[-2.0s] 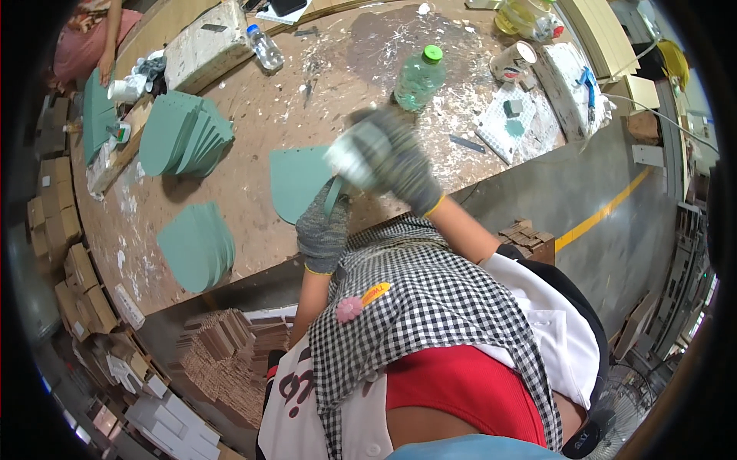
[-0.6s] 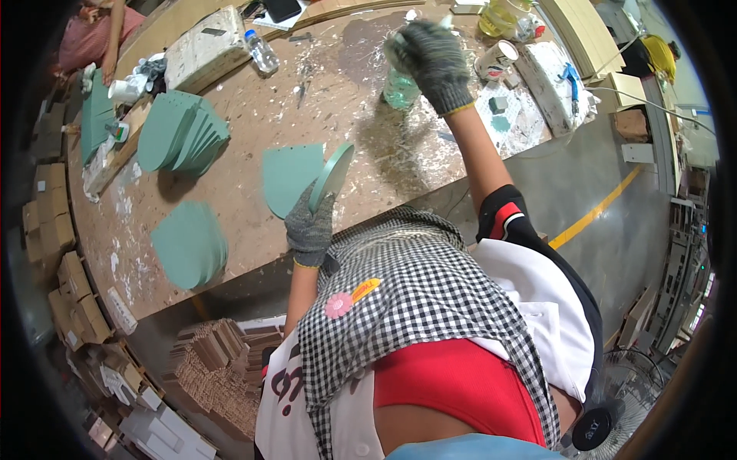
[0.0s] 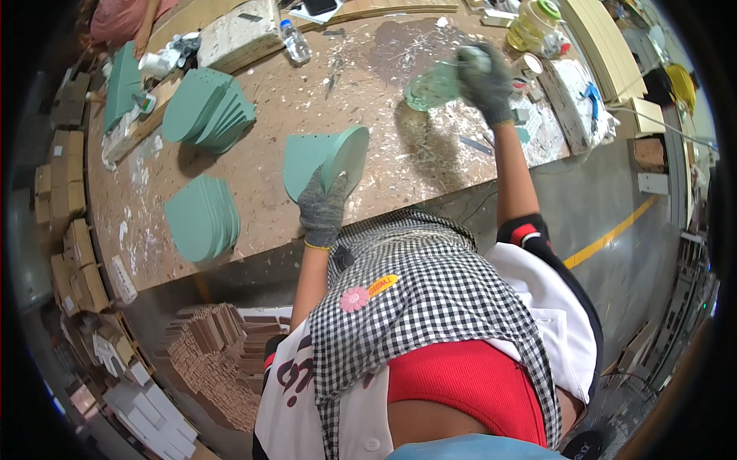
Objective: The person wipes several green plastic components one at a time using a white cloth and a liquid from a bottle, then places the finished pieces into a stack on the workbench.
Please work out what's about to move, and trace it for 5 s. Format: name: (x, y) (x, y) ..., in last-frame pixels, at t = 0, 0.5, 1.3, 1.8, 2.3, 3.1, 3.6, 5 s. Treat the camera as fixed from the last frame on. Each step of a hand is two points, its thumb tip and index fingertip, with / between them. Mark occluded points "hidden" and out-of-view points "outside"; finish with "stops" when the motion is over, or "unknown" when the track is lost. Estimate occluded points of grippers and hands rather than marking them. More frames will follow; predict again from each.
green rounded plastic panel: (347, 160) (366, 153) (365, 158) (365, 160) (369, 160) (367, 167) (361, 167) (373, 163)
white cloth: (472, 58) (491, 122) (346, 163) (377, 136) (387, 144) (381, 129) (378, 120) (388, 147)
green plastic bottle with green cap: (438, 85) (455, 98) (456, 87) stops
left hand: (344, 174)/(327, 167) (363, 168)/(350, 153) (357, 188)/(350, 172) (361, 183)/(353, 167) (363, 183)/(353, 167) (373, 174)/(366, 160) (366, 177)/(363, 168) (373, 184)/(363, 165)
right hand: (463, 60)/(469, 51) (501, 92)/(495, 88) (357, 152)/(355, 133) (370, 132)/(370, 128) (380, 135)/(375, 124) (365, 137)/(366, 118) (359, 141)/(352, 117) (395, 121)/(385, 121)

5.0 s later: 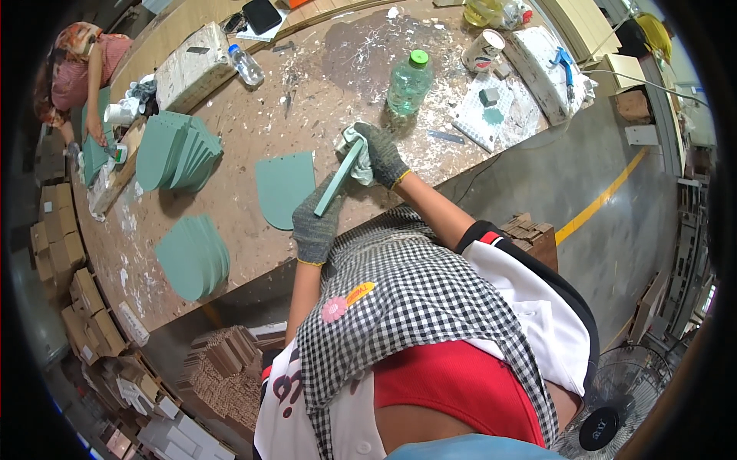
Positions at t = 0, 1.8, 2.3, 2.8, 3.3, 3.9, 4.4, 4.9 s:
green rounded plastic panel: (340, 177) (347, 153) (335, 188) (349, 176) (341, 174) (342, 182) (349, 175) (349, 178)
white cloth: (355, 155) (352, 173) (351, 113) (381, 138) (414, 153) (397, 53) (412, 49) (476, 120)
green plastic bottle with green cap: (409, 83) (409, 83) (409, 83) (409, 83) (409, 83) (400, 88) (408, 87) (492, 71)
right hand: (356, 127)/(346, 129) (307, 218)/(286, 207) (321, 148)/(319, 144) (374, 121)/(371, 109) (421, 116)/(403, 116) (389, 57)/(399, 40) (409, 62)/(413, 47) (465, 83)/(465, 61)

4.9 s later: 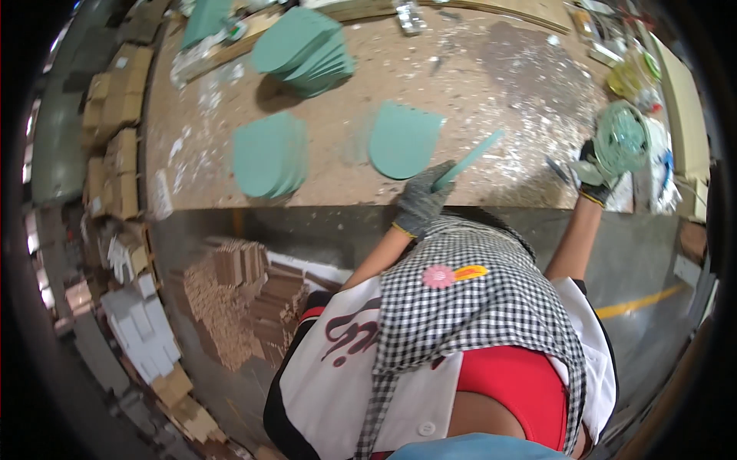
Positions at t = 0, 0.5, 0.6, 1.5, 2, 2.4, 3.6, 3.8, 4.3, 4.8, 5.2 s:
green rounded plastic panel: (468, 160) (454, 161) (452, 162) (449, 179) (448, 178) (423, 199) (442, 173) (443, 176) (446, 184) (452, 201) (445, 174)
white cloth: (590, 171) (551, 79) (567, 70) (465, 146) (473, 147) (437, 178) (481, 150) (450, 159) (479, 149) (461, 158) (507, 145)
green plastic bottle with green cap: (620, 138) (539, 104) (546, 100) stops
left hand: (451, 184)/(449, 165) (448, 181)/(438, 165) (447, 183)/(439, 167) (446, 184)/(443, 166) (443, 190)/(437, 172) (428, 195)/(426, 180) (433, 203)/(431, 182) (427, 195)/(424, 184) (446, 195)/(442, 173) (449, 203)/(455, 183) (438, 193)/(432, 173)
right hand: (595, 136)/(604, 118) (548, 83)/(551, 70) (557, 72)/(565, 59) (457, 143)/(456, 126) (475, 139)/(473, 125) (436, 165)/(439, 150) (499, 123)/(500, 115) (427, 179)/(422, 164) (475, 140)/(468, 137) (442, 172)/(446, 150) (522, 112)/(520, 112)

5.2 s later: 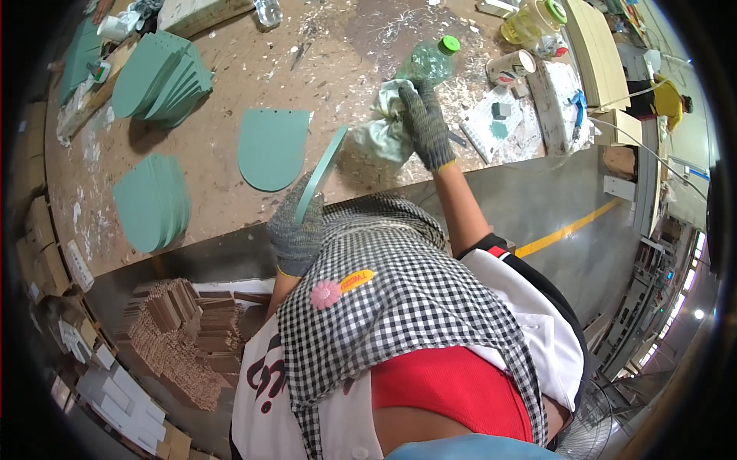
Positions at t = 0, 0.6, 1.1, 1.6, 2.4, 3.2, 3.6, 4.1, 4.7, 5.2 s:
green rounded plastic panel: (320, 175) (307, 165) (313, 157) (324, 160) (326, 166) (329, 159) (328, 161) (317, 157) (329, 169) (313, 181)
white cloth: (387, 124) (374, 122) (383, 123) (468, 110) (456, 36) (430, 46) (456, 106) (434, 71) (349, 119) (319, 164)
green plastic bottle with green cap: (426, 66) (426, 66) (426, 66) (426, 66) (428, 71) (423, 76) (490, 88) (418, 89) (430, 77) (430, 77)
left hand: (317, 196)/(306, 177) (297, 187)/(281, 176) (304, 178)/(287, 162) (314, 184)/(304, 165) (317, 190)/(309, 171) (319, 183)/(313, 164) (322, 185)/(309, 169) (313, 183)/(298, 168) (328, 182)/(318, 169) (322, 187)/(306, 170)
right hand: (399, 86)/(398, 85) (385, 105)/(385, 93) (407, 129)/(418, 126) (507, 117)/(504, 104) (437, 46)/(458, 39) (423, 55)/(441, 46) (490, 88)/(471, 72) (423, 75)/(445, 57) (350, 134)/(342, 117) (329, 189)/(314, 171)

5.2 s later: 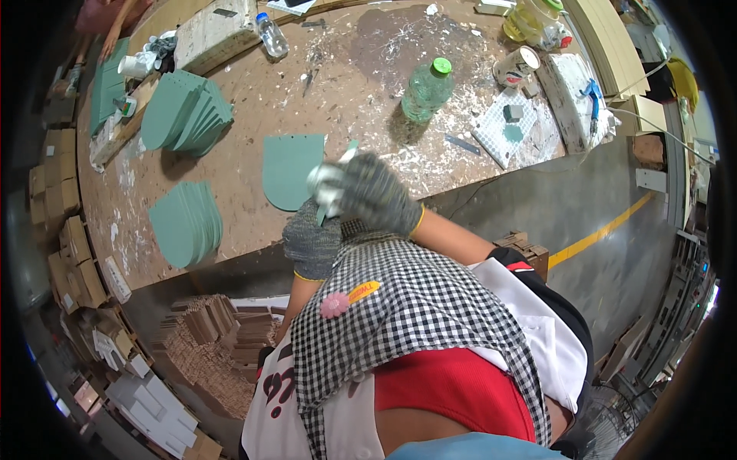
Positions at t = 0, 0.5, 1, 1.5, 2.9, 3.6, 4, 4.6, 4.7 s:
green rounded plastic panel: (328, 201) (325, 194) (322, 186) (308, 182) hidden (338, 180) (324, 200) (347, 200) (348, 192)
white cloth: (327, 186) (315, 172) (342, 128) (354, 119) (325, 177) (350, 151) (304, 156) (330, 164) (373, 142)
left hand: (337, 207)/(321, 192) (327, 210)/(316, 200) (321, 200)/(308, 188) (300, 197)/(289, 196) (343, 194)/(333, 178) (341, 194)/(332, 177) (303, 188)/(294, 175) (332, 198)/(318, 184) (332, 195)/(318, 182)
right hand: (338, 208)/(322, 194) (317, 214)/(306, 197) (344, 134)/(342, 119) (358, 109)/(357, 103) (322, 169)/(323, 153) (352, 137)/(346, 133) (301, 161)/(303, 136) (320, 169)/(330, 154) (369, 132)/(372, 127)

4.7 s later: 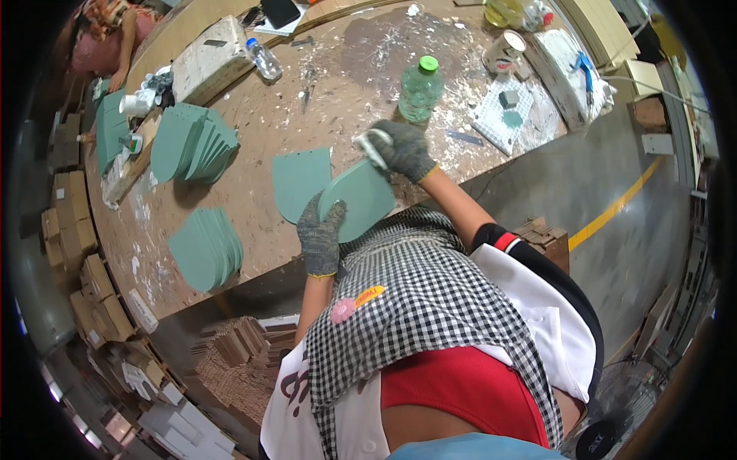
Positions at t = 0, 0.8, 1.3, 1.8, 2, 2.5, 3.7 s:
green rounded plastic panel: (357, 200) (372, 175) (371, 184) (367, 189) (364, 184) (378, 190) (378, 198)
white cloth: (374, 147) (354, 196) (420, 165) (376, 143) (373, 147) (387, 155) (377, 164)
left hand: (342, 204)/(326, 194) (334, 197)/(346, 188) (352, 197)/(350, 195) (364, 207)/(349, 197) (361, 200)/(342, 196) (366, 216)/(348, 208) (369, 214)/(361, 193)
right hand: (368, 138)/(371, 133) (365, 220)/(346, 200) (425, 173)/(422, 150) (371, 160)/(370, 149) (372, 158)/(369, 144) (391, 156)/(389, 137) (370, 193)/(363, 171)

